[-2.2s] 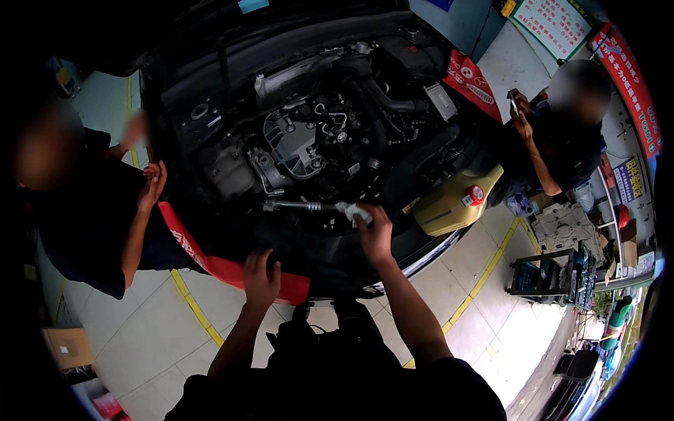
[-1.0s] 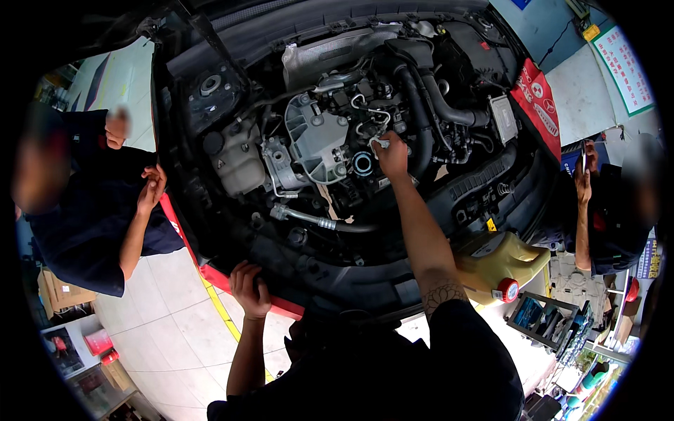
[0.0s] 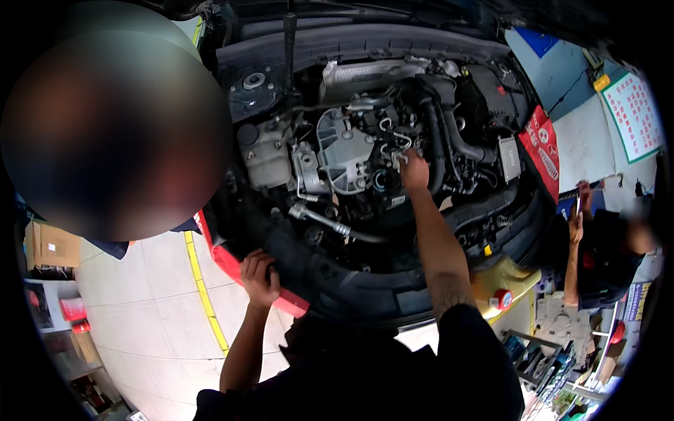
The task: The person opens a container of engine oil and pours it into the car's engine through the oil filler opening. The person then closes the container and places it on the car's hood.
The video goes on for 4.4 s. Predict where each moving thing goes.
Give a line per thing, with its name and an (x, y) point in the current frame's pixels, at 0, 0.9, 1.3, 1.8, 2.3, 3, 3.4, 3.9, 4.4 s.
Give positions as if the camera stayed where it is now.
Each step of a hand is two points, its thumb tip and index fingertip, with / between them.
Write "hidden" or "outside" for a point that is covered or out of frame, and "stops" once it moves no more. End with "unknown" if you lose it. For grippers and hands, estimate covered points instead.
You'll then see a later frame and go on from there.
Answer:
large gold engine oil jug: (501, 287) (501, 287) (501, 287) (501, 287) (501, 287) (482, 282) stops
red screw cap: (503, 299) (503, 299) (503, 299) (503, 299) (503, 299) (489, 289) stops
crumpled white wipe: (403, 157) (404, 346) outside outside stops
left hand: (270, 271)/(271, 263) (269, 242)/(270, 237) (262, 212)/(259, 204) (342, 263)/(346, 250) (477, 297)/(496, 285) (463, 289)/(469, 280) (468, 290)/(465, 286) (468, 292)/(470, 283) (461, 293)/(459, 287)
right hand: (399, 161)/(404, 157) (402, 351)/(409, 346) outside outside (477, 339)/(484, 330) (511, 265)/(509, 263) (510, 267)/(508, 263) (513, 266)/(509, 263) (519, 266)/(512, 263)

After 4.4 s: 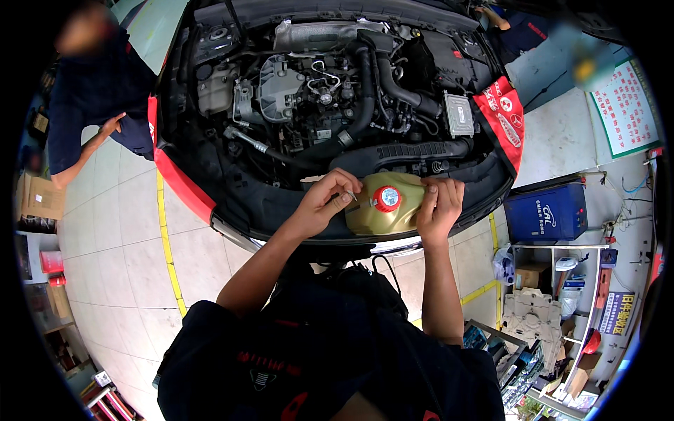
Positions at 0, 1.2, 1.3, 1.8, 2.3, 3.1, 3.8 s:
red screw cap: (388, 198) (388, 196) (387, 195) (385, 194) (381, 194) (399, 171) (399, 181)
small peeled sticker: hidden (362, 183) (348, 175) (348, 178) (351, 185) (247, 314) hidden
left hand: (355, 202)/(351, 193) (360, 201)/(353, 179) (358, 203)/(344, 177) (364, 207)/(342, 180) (352, 206)/(344, 185) (243, 317)/(246, 317) outside
right hand: (433, 185)/(425, 183) (432, 183)/(425, 181) (431, 182)/(424, 180) (429, 183)/(423, 178) (424, 184)/(420, 178) (445, 164)/(437, 156) (295, 171)/(296, 158)

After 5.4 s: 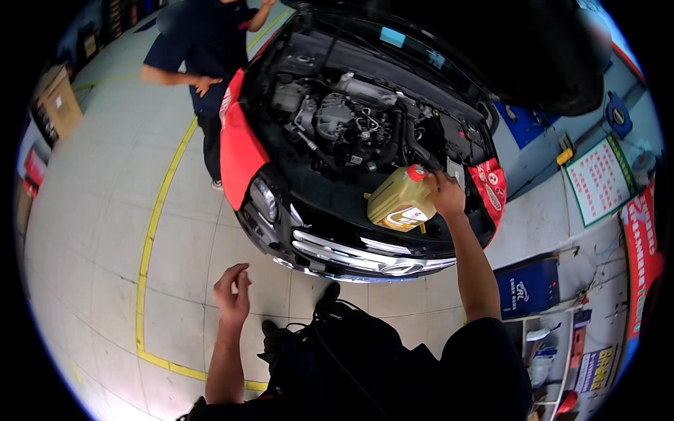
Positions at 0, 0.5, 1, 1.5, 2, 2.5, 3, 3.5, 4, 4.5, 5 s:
large gold engine oil jug: (402, 200) (409, 206) (410, 200) (408, 202) (410, 204) (408, 203) (409, 206) (415, 202) (410, 180) (404, 184) (397, 192)
red screw cap: (417, 173) hidden hidden hidden hidden hidden hidden hidden (403, 160) (415, 159) (436, 165)
left hand: (251, 284)/(245, 277) (397, 192)/(402, 180) (402, 191)/(396, 180) (400, 198)/(393, 185) (408, 192)/(403, 182) (406, 194)/(401, 185) (406, 200)/(405, 190) (407, 196)/(403, 188) (424, 200)/(410, 189) (419, 206)/(403, 199) (425, 193)/(413, 186)
right hand: (431, 181)/(437, 178) (420, 194)/(424, 187) (413, 199)/(421, 189) (416, 204)/(423, 192) (419, 202)/(425, 191) (416, 207)/(422, 190) (418, 209)/(426, 193) (419, 210)/(426, 195) (422, 191)/(423, 175) (411, 172)/(414, 164) (413, 160)/(423, 164)

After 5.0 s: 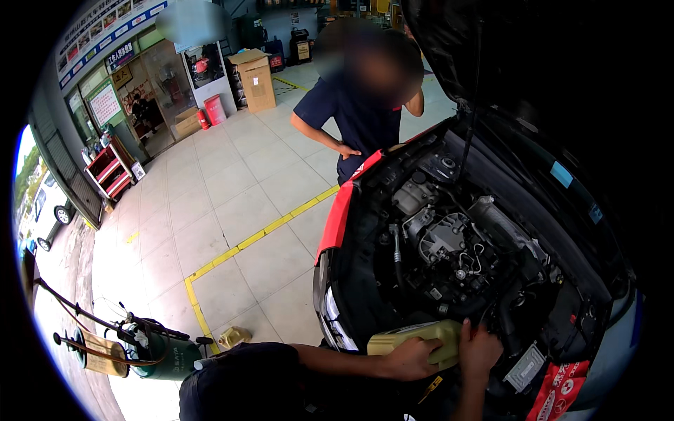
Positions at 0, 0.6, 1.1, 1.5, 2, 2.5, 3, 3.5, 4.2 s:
large gold engine oil jug: (419, 345) (421, 350) (402, 350) (393, 348) (395, 335) (393, 327) (410, 332) (415, 346) (411, 348)
red screw cap: (462, 348) (469, 380) (437, 359) (424, 358) (455, 343) (431, 343) hidden hidden hidden
round silver foil seal: hidden hidden hidden hidden (430, 338) (427, 325) (441, 336) (441, 346) (437, 346)
left hand: (437, 367)/(437, 352) (399, 384)/(413, 371) (384, 359)/(399, 349) (372, 344)/(390, 340) (383, 322)/(389, 321) (400, 298)/(398, 298) (412, 305)/(405, 308) (430, 340)/(444, 331) (436, 357)/(446, 346)
right hand: (469, 325)/(478, 335) (457, 376)/(473, 375) (424, 358)/(438, 354) (415, 363)/(423, 354) (460, 335)/(448, 331) (433, 334)/(431, 323) (447, 338)/(443, 326) (446, 347)/(445, 335) (443, 347)/(441, 339)

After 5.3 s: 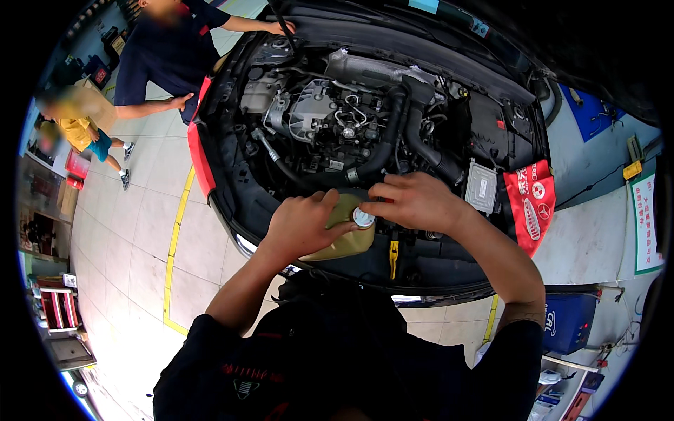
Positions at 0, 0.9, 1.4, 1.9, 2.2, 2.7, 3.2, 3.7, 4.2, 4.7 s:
round silver foil seal: (363, 217) (369, 218) (368, 220) (368, 224) (368, 226) (369, 225) (366, 225) (363, 225) (373, 222) (394, 212)
left hand: (352, 228)/(327, 207) (360, 227)/(333, 206) (363, 228)/(337, 206) (362, 234)/(339, 207) (360, 239)/(341, 208) (354, 235)/(337, 213) (353, 236)/(336, 212) (350, 243)/(340, 208) (345, 248)/(333, 209) (343, 246)/(332, 206)
right hand: (385, 214)/(369, 209) (386, 209)/(379, 204) (383, 218)/(375, 213) (381, 219)/(374, 214) (379, 227)/(376, 219) (380, 224)/(376, 217) (378, 224)/(373, 218) (371, 225)/(375, 217) (379, 223)/(385, 229) (362, 243)/(368, 240)

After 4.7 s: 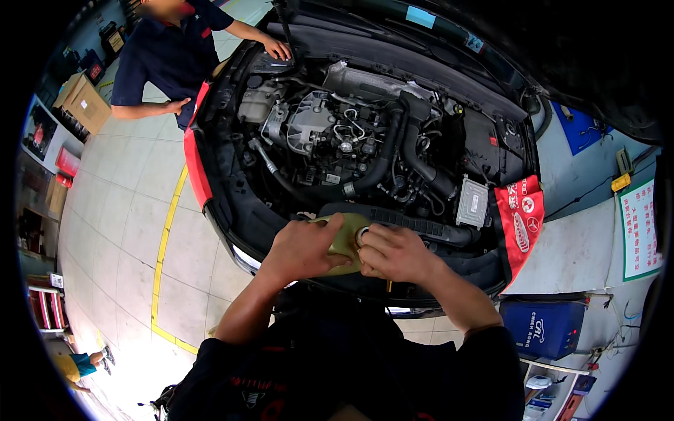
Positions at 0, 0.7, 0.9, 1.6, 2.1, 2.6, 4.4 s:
large gold engine oil jug: (340, 244) (335, 249) (321, 271) (199, 408) outside outside (328, 212)
red screw cap: hidden (411, 232) (430, 241) hidden hidden (196, 405) hidden
round silver foil seal: (392, 228) (413, 215) (433, 222) (186, 345) (188, 409) hidden hidden
left hand: (344, 261)/(333, 221) (337, 257)/(341, 230) (325, 275)/(325, 252) (212, 411)/(207, 409) outside outside (283, 196)/(300, 155)
right hand: (364, 259)/(371, 256) (419, 209)/(415, 217) (436, 218)/(433, 225) (184, 346)/(190, 342) (188, 411)/(189, 407) (192, 407)/(191, 401) (371, 232)/(351, 213)

